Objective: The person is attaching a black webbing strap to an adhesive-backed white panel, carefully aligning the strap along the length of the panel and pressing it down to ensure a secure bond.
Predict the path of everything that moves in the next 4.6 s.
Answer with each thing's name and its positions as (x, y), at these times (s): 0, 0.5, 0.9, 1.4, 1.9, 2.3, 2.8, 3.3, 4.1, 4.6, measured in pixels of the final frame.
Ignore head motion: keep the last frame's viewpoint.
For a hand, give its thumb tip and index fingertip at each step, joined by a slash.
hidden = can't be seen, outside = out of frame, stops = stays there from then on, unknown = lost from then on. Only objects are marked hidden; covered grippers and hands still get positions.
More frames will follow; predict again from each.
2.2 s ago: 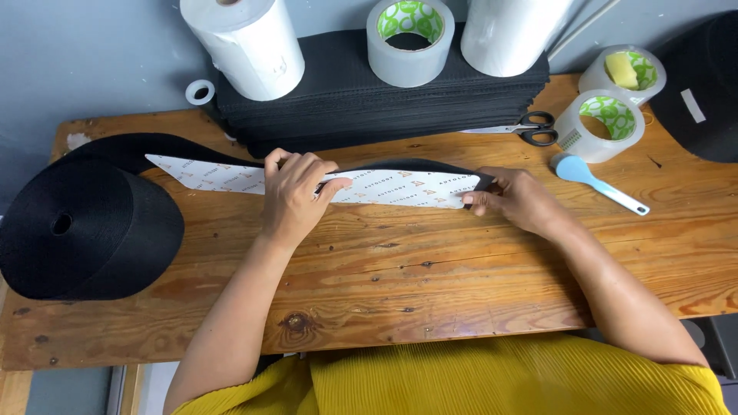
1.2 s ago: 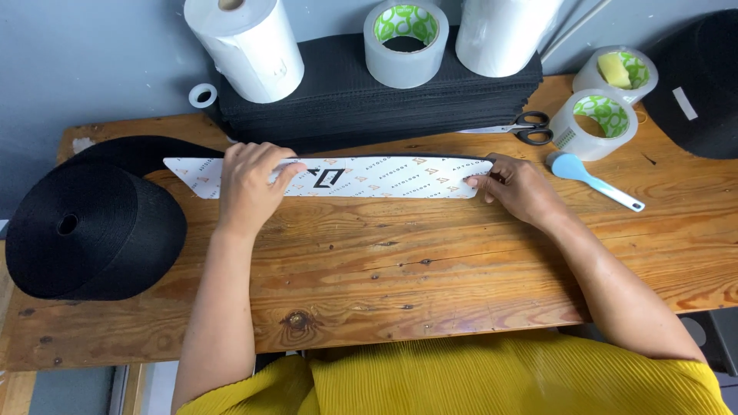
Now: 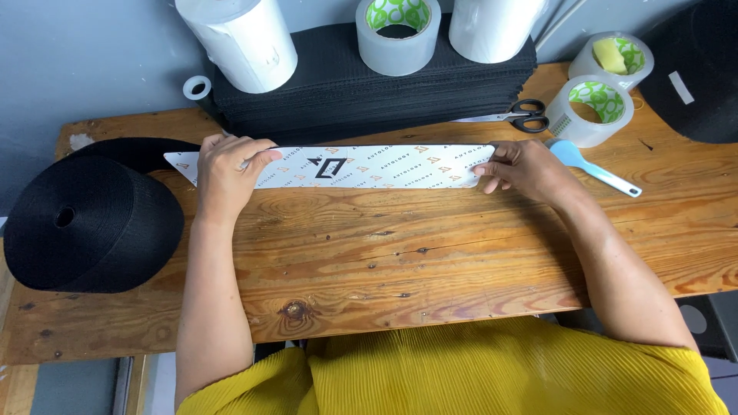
white printed panel: (332, 166) (335, 168) (336, 168) (337, 169) (346, 169) (361, 163) (386, 162) (389, 167) (359, 165) (336, 170)
left hand: (279, 152)/(274, 149) (282, 152)/(276, 149) (284, 153)/(276, 151) (286, 153)/(276, 151) (292, 160)/(281, 158) (264, 158)/(253, 148) (236, 161)/(230, 153) (234, 158)/(227, 154) (302, 171)/(288, 127) (274, 151)/(268, 142)
right hand: (479, 170)/(484, 172) (483, 172)/(483, 170) (487, 171)/(487, 166) (483, 173)/(484, 170) (491, 162)/(497, 174) (508, 153)/(519, 168) (532, 160)/(542, 174) (539, 170)/(542, 178) (506, 184)/(516, 194) (505, 183)/(494, 209)

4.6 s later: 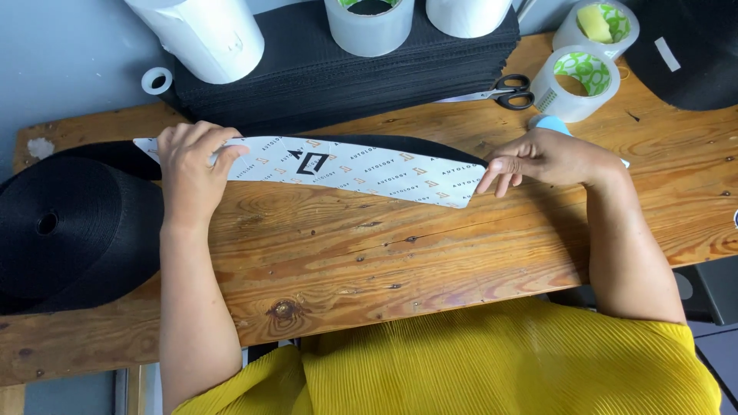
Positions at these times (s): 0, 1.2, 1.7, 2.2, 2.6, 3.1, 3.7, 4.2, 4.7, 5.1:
white printed panel: (314, 163) (308, 163) (323, 163) (330, 163) (336, 162) (335, 162) (334, 162) (337, 162) (345, 164) (349, 164)
left hand: (246, 146)/(239, 136) (241, 147)/(235, 145) (258, 150)/(242, 144) (268, 150)/(250, 144) (272, 153)/(246, 149) (268, 154)/(249, 149) (265, 152)/(251, 150) (269, 154)/(252, 151) (277, 158)/(257, 157) (279, 161)/(260, 161)
right hand: (491, 166)/(482, 192) (492, 182)/(486, 180) (488, 166)/(489, 179) (484, 169)/(495, 179) (493, 160)/(492, 172) (488, 166)/(493, 175) (491, 170)/(500, 177) (495, 172)/(499, 175) (503, 163)/(511, 172) (506, 157)/(517, 164)

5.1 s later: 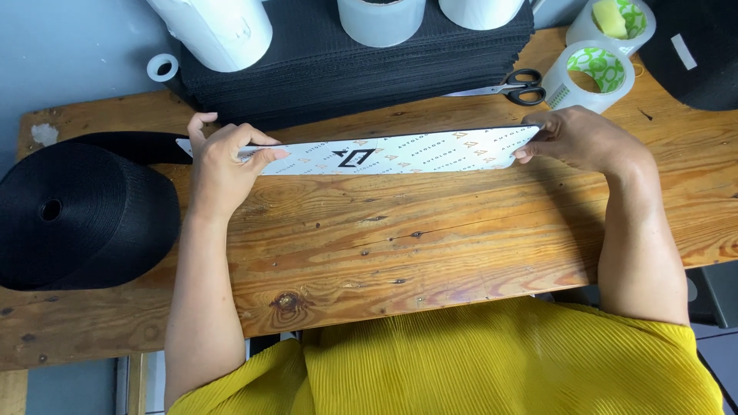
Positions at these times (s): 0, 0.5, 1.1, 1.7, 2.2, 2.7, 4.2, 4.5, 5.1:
white printed panel: (357, 156) (356, 154) (357, 158) (365, 158) (365, 158) (361, 157) (374, 140) (378, 134) (385, 135)
left hand: (287, 151)/(267, 151) (285, 150)/(267, 150) (285, 153)/(274, 141) (291, 152)/(283, 148) (292, 151)/(283, 146) (289, 149)/(276, 144) (280, 147)/(272, 141) (251, 146)/(237, 137) (234, 152)/(218, 143)
right hand: (517, 152)/(528, 160) (517, 158)/(545, 154) (519, 157)/(525, 167) (527, 156)/(520, 121) (521, 156)/(533, 158) (520, 154)/(528, 160) (525, 113)/(525, 122) (530, 115)/(532, 125) (544, 117)/(542, 123)

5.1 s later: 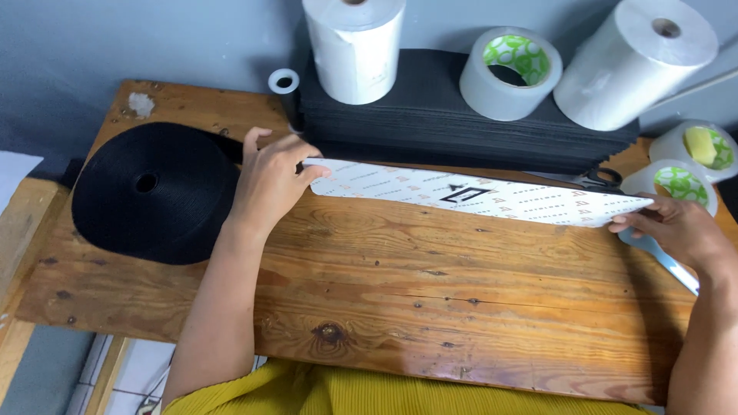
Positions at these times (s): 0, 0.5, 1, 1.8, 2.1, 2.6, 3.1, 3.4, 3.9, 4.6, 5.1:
left hand: (329, 173)/(316, 161) (328, 180)/(315, 172) (311, 166)/(297, 158) (329, 177)/(321, 165) (324, 172)/(317, 164) (325, 170)/(316, 161) (320, 159)/(311, 155) (321, 162)/(314, 156) stops
right hand: (621, 218)/(616, 222) (627, 217)/(621, 222) (610, 211)/(609, 218) (623, 208)/(613, 220) (620, 208)/(609, 217) (621, 207)/(609, 220) (622, 210)/(615, 217) (621, 208)/(611, 216) (620, 207)/(623, 216) (625, 202)/(624, 205) (625, 201)/(628, 201)

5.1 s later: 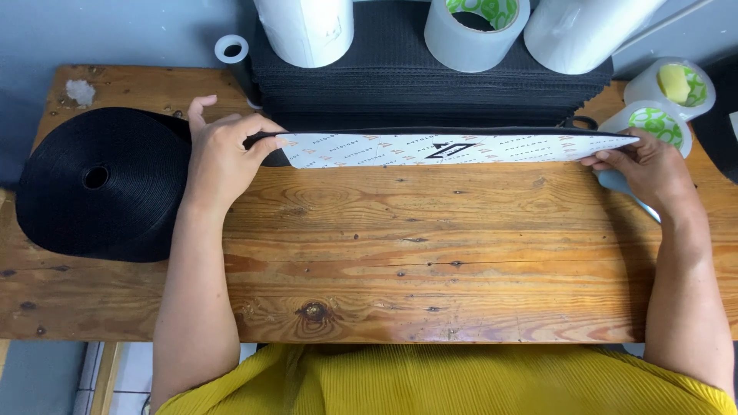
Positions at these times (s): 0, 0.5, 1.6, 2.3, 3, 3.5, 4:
white printed panel: (451, 149) (449, 147) (462, 154) (455, 165) (465, 170) (471, 167) (517, 170)
roll of black webbing strap: (107, 184) (107, 184) (107, 184) (107, 184) (107, 184) (64, 200) (81, 185)
left hand: (285, 138)/(279, 133) (284, 138)/(279, 128) (298, 143)/(294, 134) (293, 146)/(294, 137) (217, 160)/(194, 108) (157, 215)/(145, 168) (123, 250)/(119, 192)
right hand: (602, 149)/(605, 148) (600, 155)/(595, 162) (622, 164)/(624, 160) (393, 153)/(392, 104) (399, 146)/(400, 147) (404, 146)/(414, 145) (451, 148)/(463, 150)

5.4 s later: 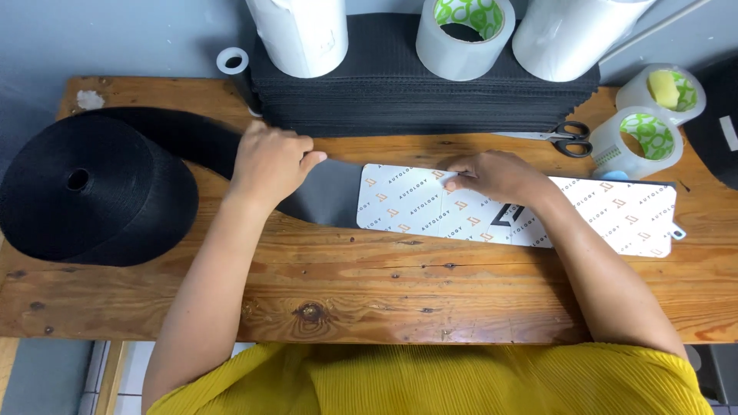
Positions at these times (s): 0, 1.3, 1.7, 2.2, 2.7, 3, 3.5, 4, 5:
white printed panel: (514, 210) (501, 216) (496, 218) (490, 220) (489, 220) (483, 226) (459, 224) (454, 224) (454, 220)
left hand: (321, 156)/(307, 157) (360, 199)/(374, 175) (350, 186)/(359, 178) (331, 194)/(341, 188) (342, 191)/(342, 189) (347, 197)/(340, 192) (324, 193)/(316, 188) (398, 258)/(402, 195) (386, 252)/(398, 201)
right hand: (450, 179)/(445, 173) (441, 196)/(436, 184) (435, 200)/(427, 192) (432, 196)/(426, 187) (432, 200)/(428, 192) (427, 200)/(423, 194) (427, 191)/(427, 197) (425, 187)/(427, 195) (422, 246)/(414, 194)

